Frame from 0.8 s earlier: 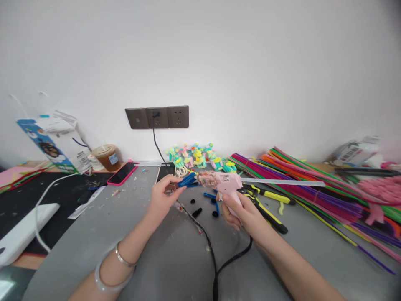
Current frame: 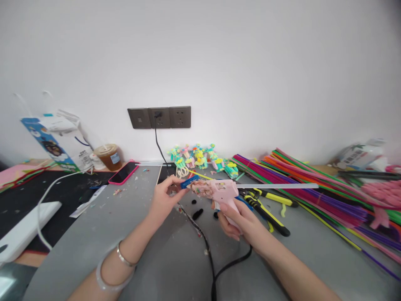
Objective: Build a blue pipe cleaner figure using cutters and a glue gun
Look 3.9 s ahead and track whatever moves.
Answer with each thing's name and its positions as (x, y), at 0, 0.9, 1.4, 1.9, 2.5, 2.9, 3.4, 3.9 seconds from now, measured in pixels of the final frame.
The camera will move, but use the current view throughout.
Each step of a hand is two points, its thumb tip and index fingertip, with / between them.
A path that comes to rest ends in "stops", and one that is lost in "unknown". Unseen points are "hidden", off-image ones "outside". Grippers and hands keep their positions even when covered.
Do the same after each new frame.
pink hot glue gun: (222, 191) (226, 186) (230, 184) (236, 184) (228, 188) (230, 185) (233, 181) (228, 187)
right hand: (220, 202)/(218, 211) (221, 198)/(222, 210) (222, 195)/(227, 208) (231, 195)/(226, 203) (225, 198)/(217, 204) (227, 196)/(220, 205) (227, 191)/(223, 200) (226, 199)/(218, 207)

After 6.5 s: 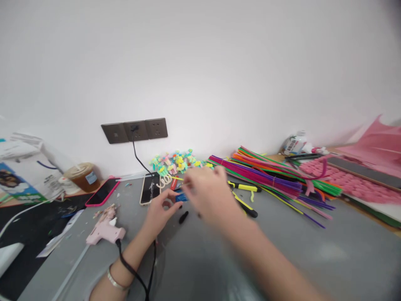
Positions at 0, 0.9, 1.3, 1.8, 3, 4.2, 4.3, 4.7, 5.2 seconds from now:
folded blue pipe cleaner body: (180, 196) (186, 199) (185, 199) (186, 201) (189, 206) (188, 206) (188, 206) (188, 206) (184, 198)
short blue pipe cleaner strip: hidden (204, 186) (203, 185) (200, 183) (190, 199) (187, 202) (188, 202) (188, 202) hidden
left hand: (181, 202)/(179, 198) (181, 204)/(180, 199) (180, 203)/(177, 199) (182, 205)/(180, 200) (185, 209)/(184, 204) (186, 209)/(184, 205) (186, 209)/(184, 205) (186, 209)/(184, 205) (179, 203)/(178, 197)
right hand: (185, 187)/(181, 188) (202, 182)/(204, 188) (206, 185)/(204, 182) (201, 187)/(204, 187) (193, 198)/(196, 202) (188, 200)/(194, 205) (188, 201)/(195, 205) (189, 201)/(195, 204) (194, 193)/(194, 188)

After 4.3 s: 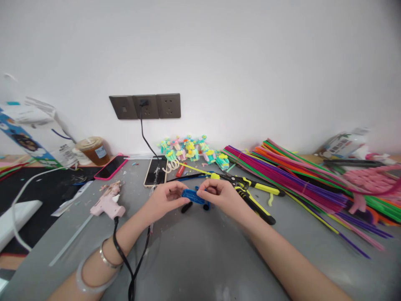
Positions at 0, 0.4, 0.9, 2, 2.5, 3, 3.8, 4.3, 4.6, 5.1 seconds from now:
folded blue pipe cleaner body: (193, 196) (193, 196) (190, 188) (193, 194) (193, 195) (194, 195) (188, 185) (183, 179) (184, 180) (185, 181)
left hand: (190, 200)/(189, 195) (190, 199)/(188, 195) (184, 192)/(183, 186) (181, 198)/(187, 194) (182, 199)/(187, 194) (184, 200)/(188, 196) (184, 190)/(179, 183) (179, 183)/(177, 179) (180, 184)/(177, 180) (182, 187)/(178, 181)
right hand: (194, 192)/(201, 197) (195, 192)/(201, 196) (202, 185)/(203, 179) (199, 196)/(198, 185) (199, 197)/(198, 186) (200, 198)/(198, 186) (228, 163)/(228, 162) (229, 182)/(227, 181) (216, 182)/(216, 185) (208, 183)/(207, 184)

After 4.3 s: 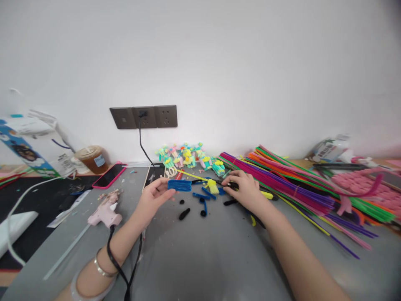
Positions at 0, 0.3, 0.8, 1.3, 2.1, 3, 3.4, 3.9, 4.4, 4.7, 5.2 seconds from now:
folded blue pipe cleaner body: (180, 186) (181, 187) (182, 188) (183, 189) (186, 197) stops
short blue pipe cleaner strip: (200, 196) (200, 196) (200, 193) (199, 184) (187, 195) hidden hidden hidden hidden hidden hidden
left hand: (176, 189)/(174, 186) (177, 191)/(174, 187) (179, 193)/(175, 187) (180, 194)/(176, 188) (186, 203)/(181, 198) (185, 201)/(182, 195) (185, 202)/(182, 198) (185, 202)/(181, 197) (184, 201)/(181, 195) (184, 202)/(181, 196) (184, 202)/(182, 199)
right hand: (225, 188)/(223, 187) (212, 188)/(213, 191) (205, 190)/(203, 190) (207, 185)/(207, 189) (195, 197)/(195, 202) (197, 193)/(195, 192) (192, 196)/(189, 196) (193, 195)/(189, 197) (191, 196)/(190, 197) (191, 196)/(190, 198) (189, 198)/(191, 202)

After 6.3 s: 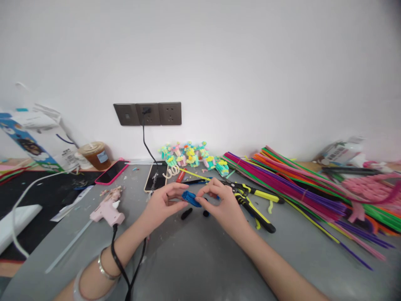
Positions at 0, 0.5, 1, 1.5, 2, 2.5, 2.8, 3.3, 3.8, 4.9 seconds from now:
folded blue pipe cleaner body: (191, 198) (190, 198) (183, 188) (184, 189) (186, 190) (188, 190) (188, 191) (191, 195) stops
left hand: (188, 204)/(188, 189) (187, 201)/(186, 193) (180, 190)/(178, 183) (180, 190)/(178, 184) (181, 193)/(181, 185) (181, 195)/(182, 187) (181, 197)/(180, 188) (181, 200)/(183, 192) (182, 200)/(183, 194) (183, 196)/(183, 190)
right hand: (196, 196)/(197, 200) (198, 193)/(198, 195) (244, 166)/(254, 162) (228, 173)/(234, 171) (218, 177)/(219, 178) (214, 184)/(216, 181) (214, 179)/(208, 188) (200, 200)/(198, 189) (201, 198)/(199, 190) (201, 198)/(199, 193)

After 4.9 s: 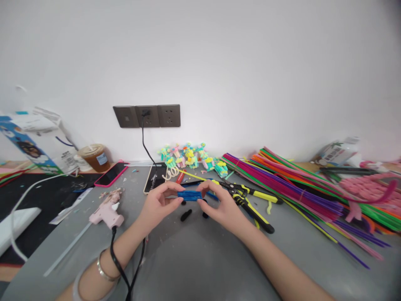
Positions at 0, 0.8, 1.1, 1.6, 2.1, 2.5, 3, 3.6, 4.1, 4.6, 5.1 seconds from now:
left hand: (183, 198)/(182, 192) (183, 198)/(181, 194) (183, 199)/(180, 196) (184, 203)/(182, 201) (183, 203)/(182, 203) (181, 197)/(177, 196) (181, 196)/(177, 195) (182, 198)/(178, 197) (182, 200)/(180, 198) (182, 201)/(181, 200) (181, 201)/(181, 202)
right hand: (200, 199)/(198, 195) (200, 199)/(198, 195) (200, 200)/(199, 196) (195, 203)/(201, 200) (196, 203)/(200, 200) (208, 183)/(205, 185) (212, 183)/(217, 180) (212, 179)/(212, 190) (199, 200)/(195, 191) (200, 200)/(196, 193) (200, 199)/(197, 194)

